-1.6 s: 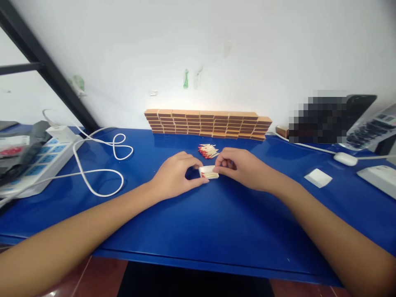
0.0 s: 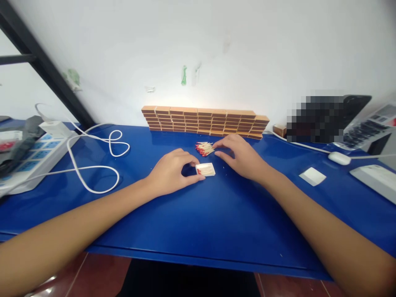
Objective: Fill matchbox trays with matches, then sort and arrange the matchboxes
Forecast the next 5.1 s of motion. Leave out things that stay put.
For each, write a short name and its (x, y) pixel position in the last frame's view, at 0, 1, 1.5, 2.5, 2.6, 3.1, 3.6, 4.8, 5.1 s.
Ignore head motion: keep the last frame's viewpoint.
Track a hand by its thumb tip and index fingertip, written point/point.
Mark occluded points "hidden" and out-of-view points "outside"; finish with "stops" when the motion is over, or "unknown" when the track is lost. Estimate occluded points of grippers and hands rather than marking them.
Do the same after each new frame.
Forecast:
red-tipped matchstick: hidden (211, 158) (204, 168) hidden hidden hidden hidden hidden hidden
red-tipped matchstick: hidden hidden hidden (214, 156) (214, 159) (207, 165) hidden hidden hidden
right hand: (216, 151)/(213, 150) (216, 157)/(219, 160) (210, 166)/(212, 171) (220, 160)/(223, 163) (221, 162)/(224, 166) (214, 163)/(217, 168) (215, 157)/(217, 156) (219, 158)/(223, 162) (214, 162)/(218, 165)

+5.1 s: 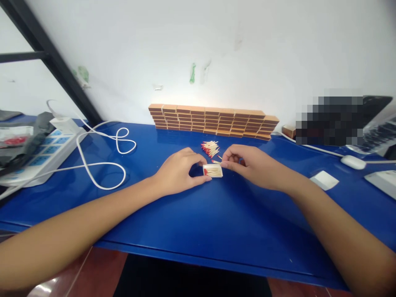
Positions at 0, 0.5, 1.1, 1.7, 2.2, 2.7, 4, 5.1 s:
right hand: (221, 162)/(225, 166) (222, 162)/(224, 164) (221, 156)/(218, 154) (223, 156)/(226, 159) (222, 163)/(225, 167) (221, 162)/(223, 166) (219, 157)/(221, 157) (222, 159)/(225, 163)

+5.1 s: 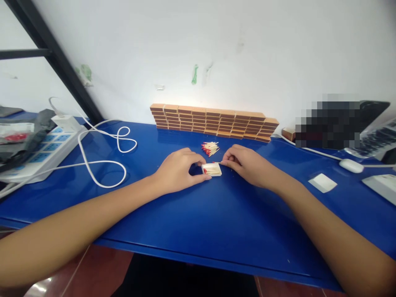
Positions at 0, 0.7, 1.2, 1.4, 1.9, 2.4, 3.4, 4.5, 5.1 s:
right hand: (221, 161)/(224, 165) (221, 155)/(215, 152) (218, 153)/(224, 156) (222, 153)/(227, 156) (226, 153)/(230, 159) (214, 157)/(214, 157) (217, 158)/(215, 159) (220, 159)/(221, 161) (209, 165)/(213, 168)

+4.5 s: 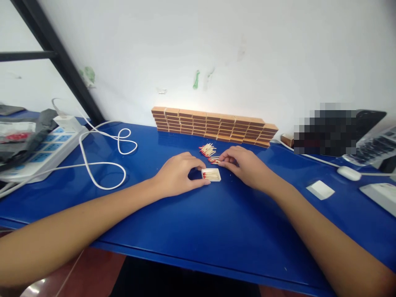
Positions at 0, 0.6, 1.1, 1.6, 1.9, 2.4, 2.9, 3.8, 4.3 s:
white matchbox tray: (211, 175) (211, 175) (210, 174) (212, 173) (212, 175) (216, 183) (215, 184) (216, 183) (213, 177)
red-tipped matchstick: hidden hidden hidden hidden (223, 169) (221, 170) (220, 171) (220, 169) (212, 175)
left hand: (208, 183)/(206, 173) (209, 181)/(208, 167) (209, 181)/(209, 162) (208, 182)/(210, 163) (208, 182)/(210, 163) (212, 193)/(214, 174) (211, 191)/(214, 173) (211, 191)/(214, 172) (209, 184)/(213, 164)
right hand: (220, 162)/(221, 164) (209, 168)/(212, 171) (212, 169)/(213, 172) (223, 165)/(225, 168) (226, 163)/(227, 167) (224, 168)/(227, 172) (224, 168)/(226, 172) (224, 167)/(226, 171) (216, 171)/(219, 175)

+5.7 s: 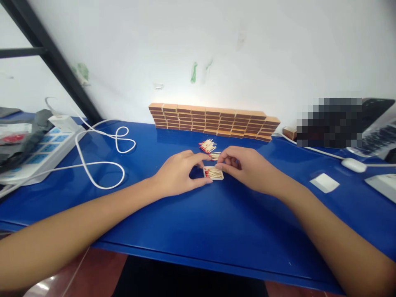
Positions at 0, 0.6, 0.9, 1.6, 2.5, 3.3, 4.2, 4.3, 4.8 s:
right hand: (217, 165)/(221, 168) (217, 161)/(220, 163) (221, 160)/(223, 163) (219, 161)/(221, 165) (220, 160)/(222, 162) (215, 166)/(217, 171) (215, 161)/(216, 163) (218, 159)/(218, 159) (220, 160)/(222, 162)

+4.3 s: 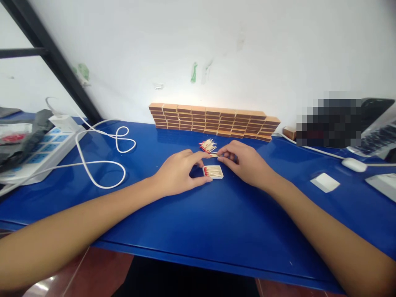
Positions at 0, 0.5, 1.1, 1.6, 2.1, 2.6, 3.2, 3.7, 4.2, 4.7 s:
red-tipped matchstick: (214, 156) (215, 161) (213, 168) hidden hidden hidden hidden hidden hidden hidden
red-tipped matchstick: hidden hidden hidden (214, 154) (213, 164) (211, 167) hidden hidden hidden hidden
left hand: (209, 179)/(212, 158) (209, 178)/(212, 156) (211, 178)/(213, 156) (210, 178)/(213, 156) (209, 176)/(211, 154) (210, 177)/(211, 156) (210, 178)/(211, 159) (209, 178)/(209, 167) (210, 177)/(208, 168) (210, 179)/(210, 165)
right hand: (219, 157)/(219, 158) (221, 158)/(222, 161) (217, 166)/(220, 171) (220, 155)/(220, 156) (219, 161)/(222, 165) (217, 167)/(219, 171) (218, 171)/(216, 173) (222, 166)/(223, 169) (218, 164)/(221, 167) (284, 130)/(285, 134)

